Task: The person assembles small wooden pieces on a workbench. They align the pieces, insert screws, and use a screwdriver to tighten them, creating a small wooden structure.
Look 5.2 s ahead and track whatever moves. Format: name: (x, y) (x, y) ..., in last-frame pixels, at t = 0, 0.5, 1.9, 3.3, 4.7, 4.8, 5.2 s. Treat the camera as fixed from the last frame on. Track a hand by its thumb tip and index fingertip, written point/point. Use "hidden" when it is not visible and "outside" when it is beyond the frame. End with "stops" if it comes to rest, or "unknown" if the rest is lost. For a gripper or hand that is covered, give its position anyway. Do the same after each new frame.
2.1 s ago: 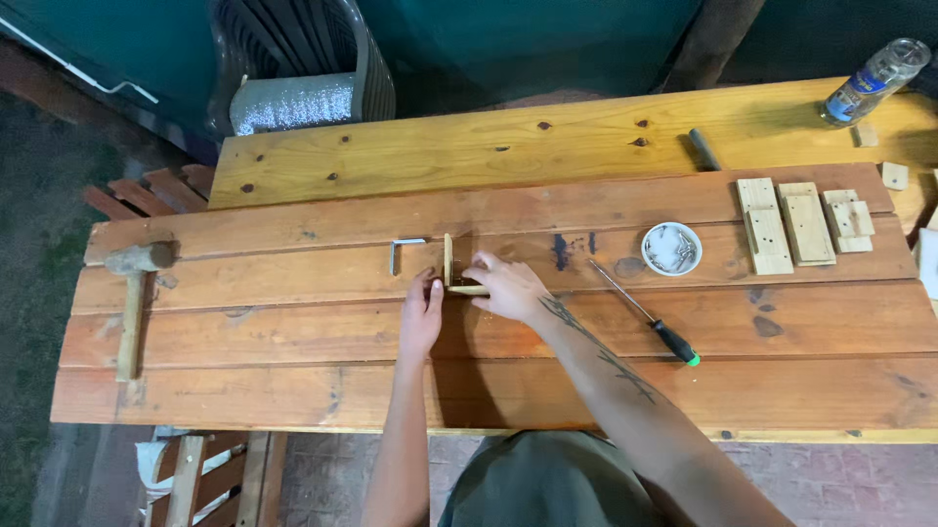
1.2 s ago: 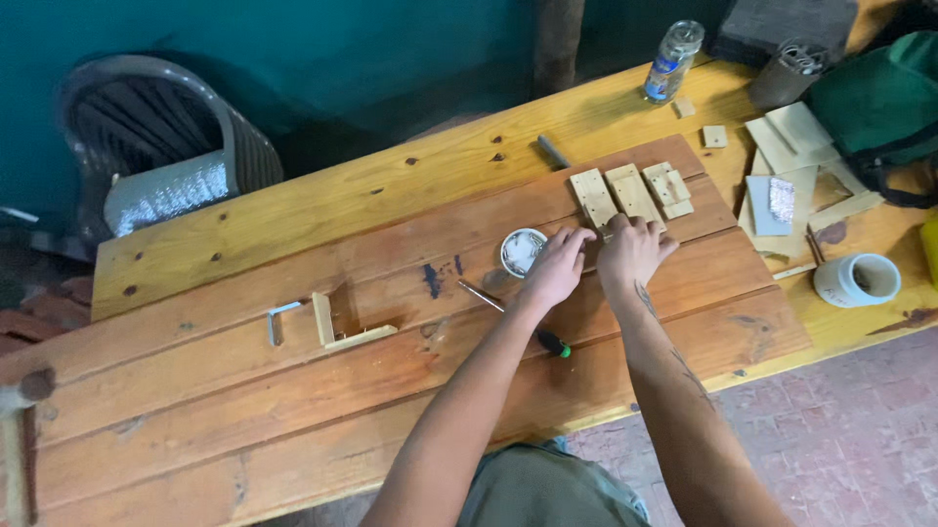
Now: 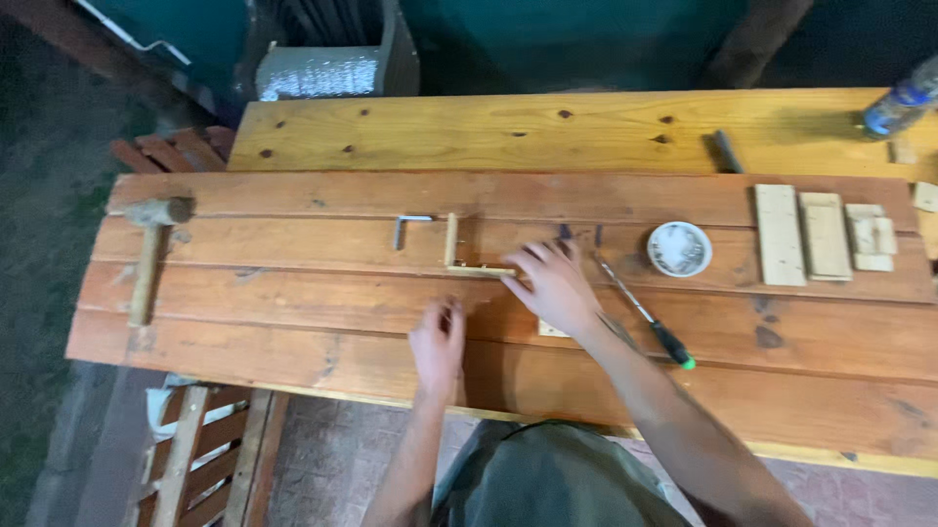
small wooden block with holes: (554, 325) (554, 325) (554, 325) (554, 301) stops
metal angle bracket: (399, 230) (400, 233) (559, 327) (546, 309) stops
left hand: (457, 308)/(455, 303) (400, 244)/(391, 240) (544, 331)/(545, 317) (535, 312)/(531, 290) (538, 308)/(531, 286) (538, 310)/(530, 293) (540, 308)/(534, 298)
right hand: (505, 281)/(508, 265) (418, 217)/(418, 218) (579, 339)/(582, 332) (565, 322)/(567, 311) stops

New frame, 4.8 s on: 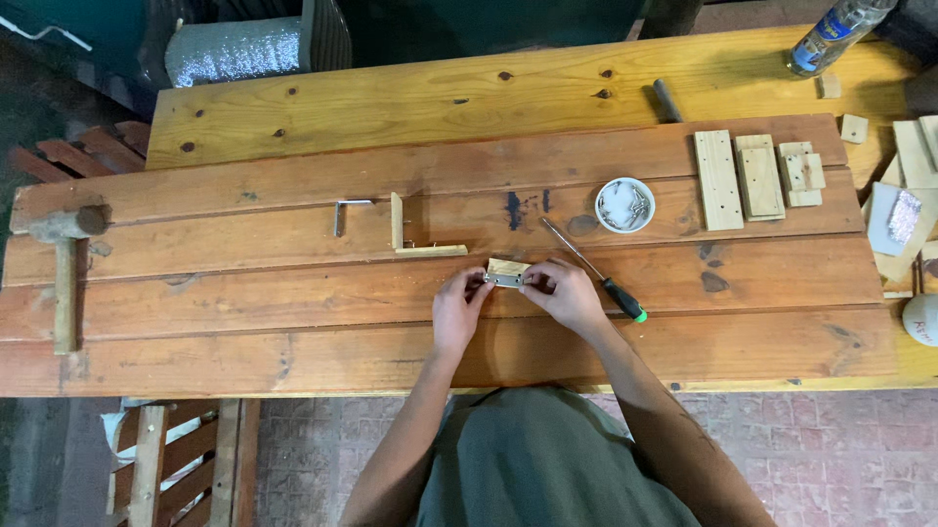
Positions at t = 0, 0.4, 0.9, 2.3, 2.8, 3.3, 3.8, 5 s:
small metal screw: hidden hidden hidden hidden hidden (557, 263) hidden (518, 278)
left hand: (491, 285)/(483, 269) (493, 283)/(486, 273) (492, 285)/(481, 284) (510, 295)/(513, 284) stops
right hand: (524, 290)/(525, 278) (525, 291)/(525, 279) (522, 290)/(524, 278) (623, 214)/(620, 211) (622, 222)/(620, 220) (562, 270)/(558, 264) (505, 329)/(509, 323) (525, 283)/(524, 278)

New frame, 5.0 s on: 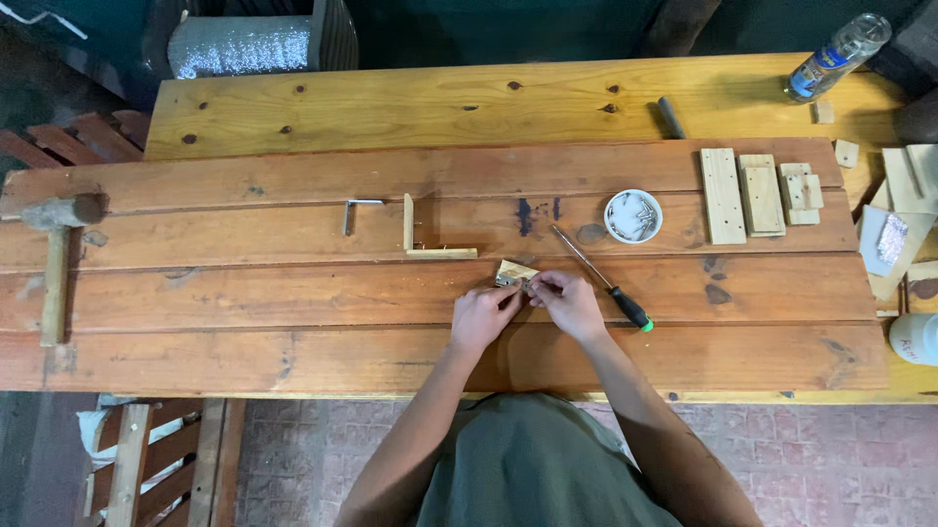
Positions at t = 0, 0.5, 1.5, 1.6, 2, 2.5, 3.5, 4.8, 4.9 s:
screwdriver with black and green handle: (607, 284) (607, 284) (607, 284) (607, 286) (613, 269) (569, 271) (549, 270) (547, 269) (550, 261)
right hand: (534, 287)/(532, 282) (532, 283)/(532, 279) (596, 303)/(631, 278) (608, 318)/(622, 292) (611, 269)/(636, 246) (573, 265)/(587, 236) (522, 260)/(561, 241) (540, 278)/(547, 241) (562, 274)/(547, 264)

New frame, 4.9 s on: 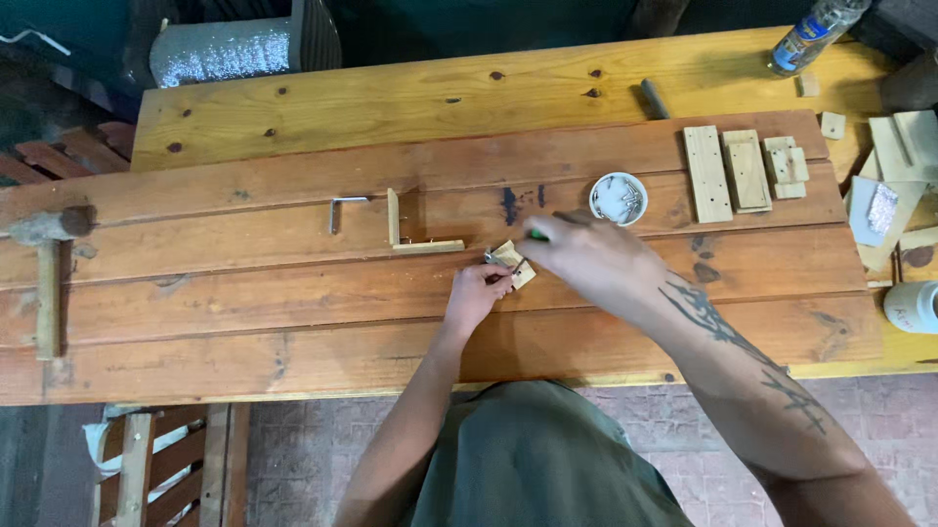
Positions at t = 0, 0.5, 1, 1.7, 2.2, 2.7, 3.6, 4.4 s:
screwdriver with black and green handle: (533, 244) (527, 244) (539, 256) (607, 271) stops
left hand: (510, 281)/(512, 273) (507, 280)/(509, 274) (509, 281)/(509, 273) (520, 282)/(514, 270) (522, 286)/(513, 265) (530, 288)/(500, 236) (524, 298)/(499, 254) (527, 298)/(501, 251)
right hand: (547, 257)/(531, 248) (522, 245)/(542, 252) (547, 257)/(557, 250) (607, 292)/(624, 279) (530, 285)/(529, 284) (539, 283)/(530, 280) (610, 216)/(607, 210) (616, 202)/(618, 195)

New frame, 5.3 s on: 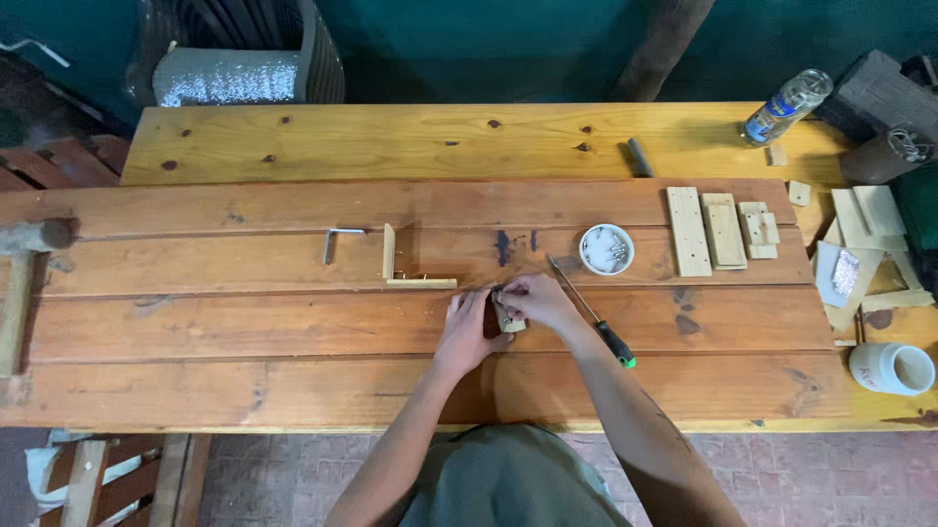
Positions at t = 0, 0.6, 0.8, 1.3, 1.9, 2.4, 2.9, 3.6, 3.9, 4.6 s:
screwdriver with black and green handle: (595, 318) (595, 318) (595, 318) (595, 318) (576, 293) (535, 287) (516, 286) (522, 277) (524, 280) (513, 279)
left hand: (512, 341)/(496, 287) (500, 310)/(494, 287) (495, 305)/(489, 293) stops
right hand: (501, 298)/(502, 295) (497, 300)/(501, 296) (496, 299)/(500, 297) (565, 318)/(596, 303) (580, 290)/(604, 266) (535, 280)/(547, 266) (521, 288)/(519, 257) (514, 288)/(514, 256) (511, 265)/(552, 259) (500, 289)/(522, 268)

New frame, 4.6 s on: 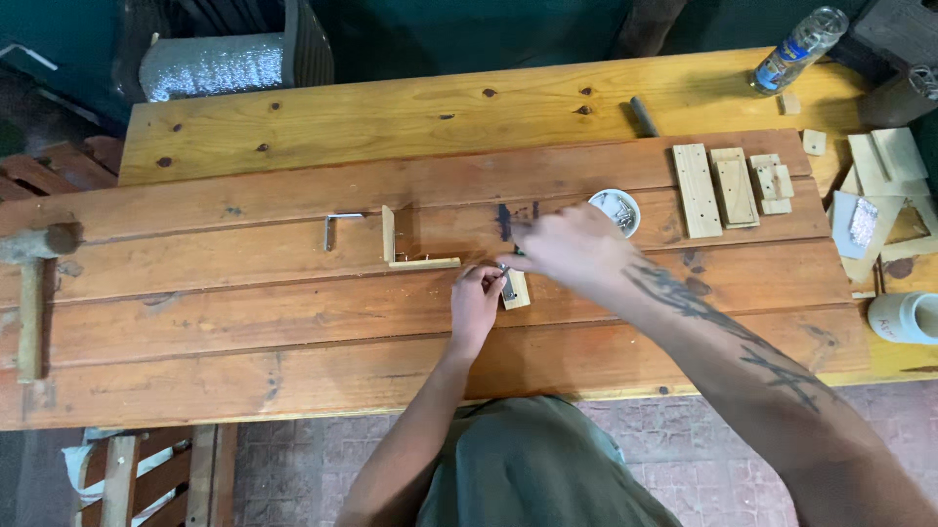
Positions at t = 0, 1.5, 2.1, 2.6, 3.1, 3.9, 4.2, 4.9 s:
small wooden block with holes: (514, 287) (514, 286) (514, 287) (514, 292) (512, 286) (507, 315) (492, 326) (491, 323)
metal angle bracket: (507, 284) (508, 283) (508, 282) (507, 286) (505, 281) (509, 305) (496, 317) (491, 315)
screwdriver with black and green handle: (517, 255) (516, 240) (511, 246) (502, 243) (638, 270) (633, 282) (645, 289) (645, 289)
long wooden plank with holes: (696, 190) (696, 190) (696, 190) (696, 190) (696, 190) (696, 190) (696, 190) (695, 254)
small metal screw: (511, 296) (511, 296) (511, 295) (510, 295) (509, 295) hidden hidden (505, 314)
small metal screw: (504, 275) (507, 274) (507, 273) (506, 272) (506, 272) hidden hidden (481, 318)
left hand: (502, 279)/(499, 275) (499, 280)/(500, 276) (499, 281)/(500, 277) (498, 279)/(500, 275) (504, 281)/(501, 272) (502, 310)/(517, 299) (498, 317)/(507, 313) (440, 286)/(441, 272)
right hand: (504, 265)/(526, 243) (514, 261)/(503, 226) (539, 259)/(511, 248) (496, 246)/(508, 253) (659, 271)/(668, 264) (653, 302)/(662, 300) (691, 245)/(712, 239) (703, 290)/(721, 300)

